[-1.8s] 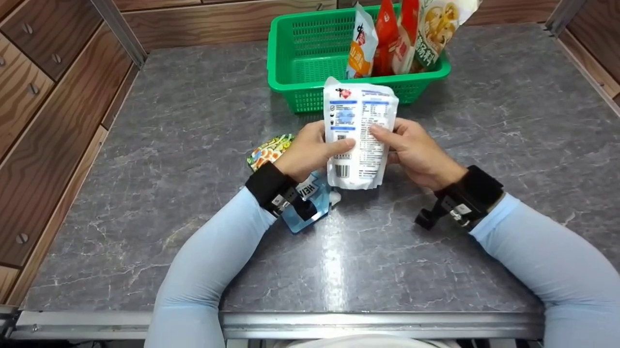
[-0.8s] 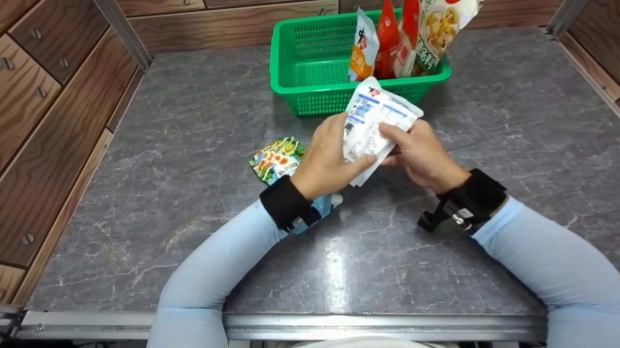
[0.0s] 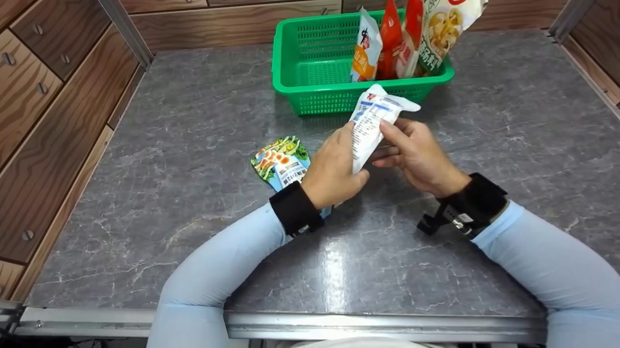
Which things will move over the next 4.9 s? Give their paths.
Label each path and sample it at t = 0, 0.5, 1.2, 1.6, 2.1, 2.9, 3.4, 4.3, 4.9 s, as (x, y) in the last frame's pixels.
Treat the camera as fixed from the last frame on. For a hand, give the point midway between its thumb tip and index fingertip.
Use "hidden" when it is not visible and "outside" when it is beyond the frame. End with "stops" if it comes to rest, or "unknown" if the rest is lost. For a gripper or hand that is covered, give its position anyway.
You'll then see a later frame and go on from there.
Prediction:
white and blue salt pouch: (370, 127) (355, 125) (362, 119) (371, 124) (371, 128) (368, 131) (369, 132) (377, 142) (379, 144)
left hand: (365, 151) (364, 142) (366, 131) (374, 137) (373, 139) (372, 148) (373, 148) (379, 158) (379, 159)
right hand: (382, 131) (382, 131) (390, 126) (387, 127) (387, 128) (388, 127) (387, 128) (414, 97) (411, 106)

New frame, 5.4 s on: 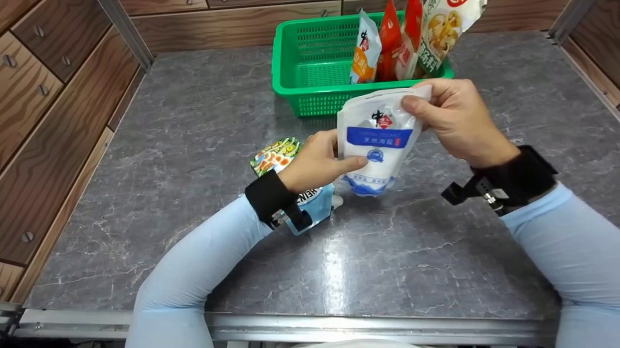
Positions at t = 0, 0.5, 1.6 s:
left hand: (374, 158) (331, 125) (290, 91)

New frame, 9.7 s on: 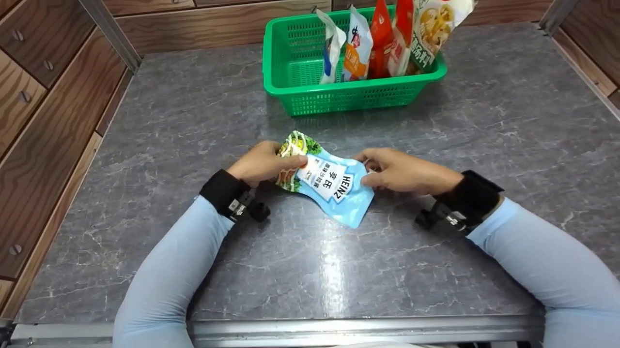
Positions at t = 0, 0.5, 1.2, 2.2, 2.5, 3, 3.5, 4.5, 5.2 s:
light blue Heinz salad dressing pouch: (324, 178) (344, 180) (346, 163) (354, 159) (358, 168) (357, 173) (355, 167) (355, 164) (347, 145)
left hand: (310, 166) (326, 174) (324, 158) (333, 171) (351, 182) (359, 185) (359, 185) (358, 183) (349, 164)
right hand: (364, 180) (377, 167) (377, 153) (384, 141) (385, 140) (382, 140) (388, 134) (387, 131) (377, 120)

